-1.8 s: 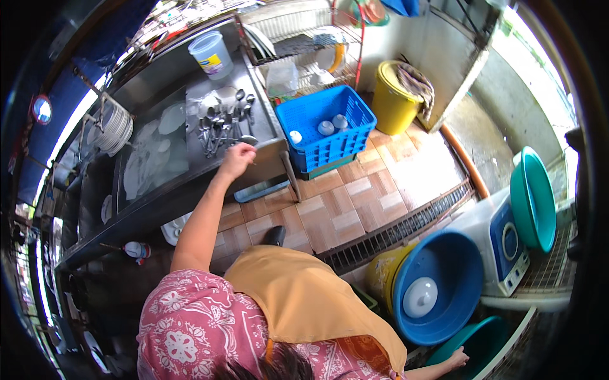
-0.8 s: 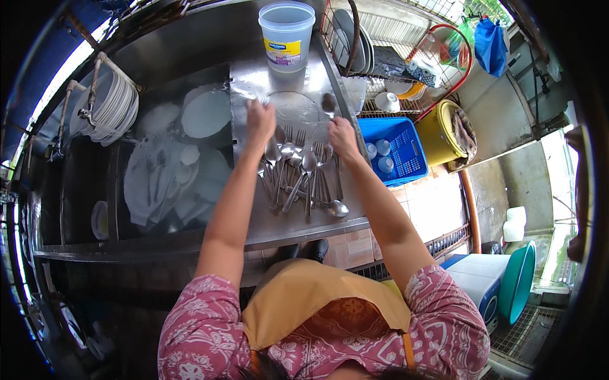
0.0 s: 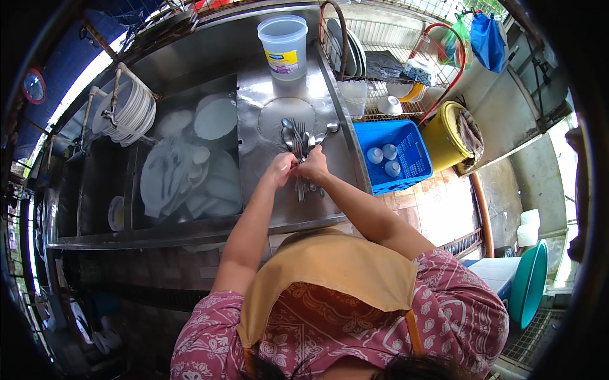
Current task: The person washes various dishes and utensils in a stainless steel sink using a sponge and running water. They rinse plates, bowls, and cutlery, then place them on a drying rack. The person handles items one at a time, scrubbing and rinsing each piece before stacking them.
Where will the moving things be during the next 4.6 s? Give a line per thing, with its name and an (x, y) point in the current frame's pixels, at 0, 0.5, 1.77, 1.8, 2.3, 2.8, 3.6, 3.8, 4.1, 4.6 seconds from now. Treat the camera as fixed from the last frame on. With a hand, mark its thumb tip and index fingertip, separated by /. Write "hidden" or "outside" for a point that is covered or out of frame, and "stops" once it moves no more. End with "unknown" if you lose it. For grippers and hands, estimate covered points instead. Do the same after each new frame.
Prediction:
large bunch of metal spoons and forks: (301, 152) (306, 143) (463, 245) (468, 262) outside outside hidden hidden hidden hidden
few metal forks: hidden (285, 166) (305, 130) (310, 129) (396, 130) (449, 375) hidden hidden hidden hidden
left hand: (295, 160)/(299, 160) (289, 157)/(278, 151) (319, 147)/(315, 138) (320, 146)/(317, 137) (409, 153)/(410, 143) (448, 372)/(450, 374) (391, 246)/(398, 239) (272, 200)/(271, 189) (199, 197)/(193, 191) (198, 194)/(194, 189)
right hand: (291, 172)/(316, 151) (305, 152)/(308, 157) (441, 252)/(440, 253) (446, 268)/(446, 268) outside outside (427, 379)/outside (450, 333)/(454, 337) (380, 225)/(382, 215) (220, 182)/(210, 173)

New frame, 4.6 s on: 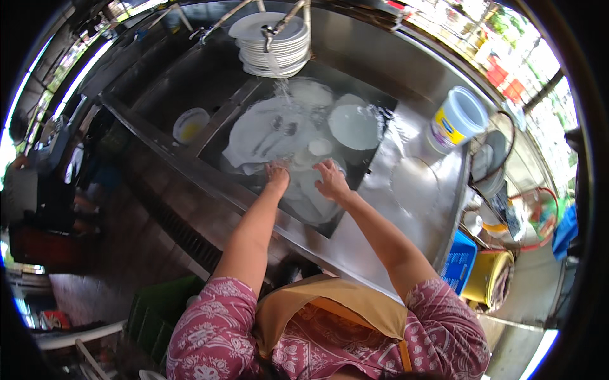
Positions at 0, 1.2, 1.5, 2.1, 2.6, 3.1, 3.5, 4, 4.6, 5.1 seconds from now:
small white cup: hidden (279, 149) (281, 164) (213, 243) outside outside outside outside stops
small white cup: hidden (335, 178) (341, 182) (235, 248) (198, 288) (215, 291) (220, 304) (220, 314) outside hidden
left hand: (284, 170)/(283, 163) (268, 140)/(279, 141) (271, 150)/(282, 149) (204, 240)/(209, 229) outside outside outside outside outside outside
right hand: (319, 183)/(316, 168) (342, 156)/(331, 155) (351, 161)/(337, 156) (219, 235)/(213, 240) (188, 279)/(188, 284) (209, 285)/(208, 289) (210, 301)/(209, 299) (211, 313)/(211, 309) outside outside

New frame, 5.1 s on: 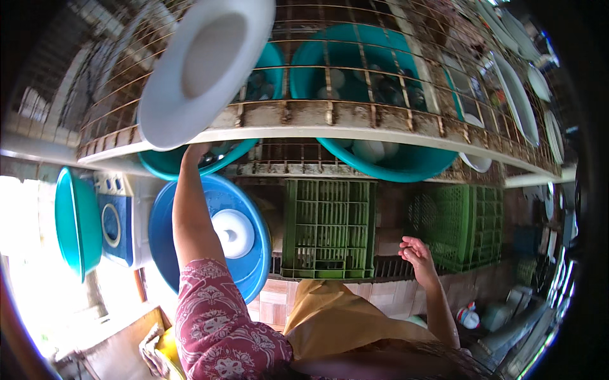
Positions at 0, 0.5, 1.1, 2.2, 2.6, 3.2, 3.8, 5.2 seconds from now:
left hand: (201, 135)/(195, 129) (349, 144)/(373, 129) (361, 147)/(373, 129) outside outside outside outside outside
right hand: (405, 249)/(403, 239) (411, 285)/(413, 276) (395, 328)/(396, 322) (388, 378)/(391, 379) outside outside outside outside

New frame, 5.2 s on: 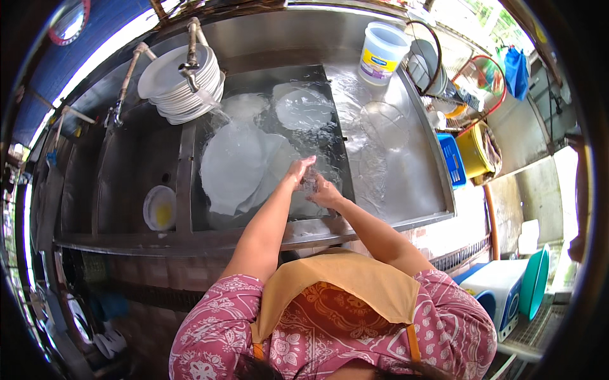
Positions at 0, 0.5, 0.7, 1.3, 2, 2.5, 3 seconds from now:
small bunch of metal spoons: (310, 178) (283, 146) (237, 224) outside hidden hidden hidden
left hand: (312, 162)/(316, 163) (280, 173)/(250, 155) (252, 225)/(215, 234) outside outside (260, 287)/(250, 283) (225, 200)/(214, 198)
right hand: (307, 189)/(311, 180) (271, 158)/(268, 158) (235, 235)/(227, 236) (272, 269)/(272, 260) (282, 194)/(277, 182) (273, 194)/(272, 184) (261, 195)/(261, 188)

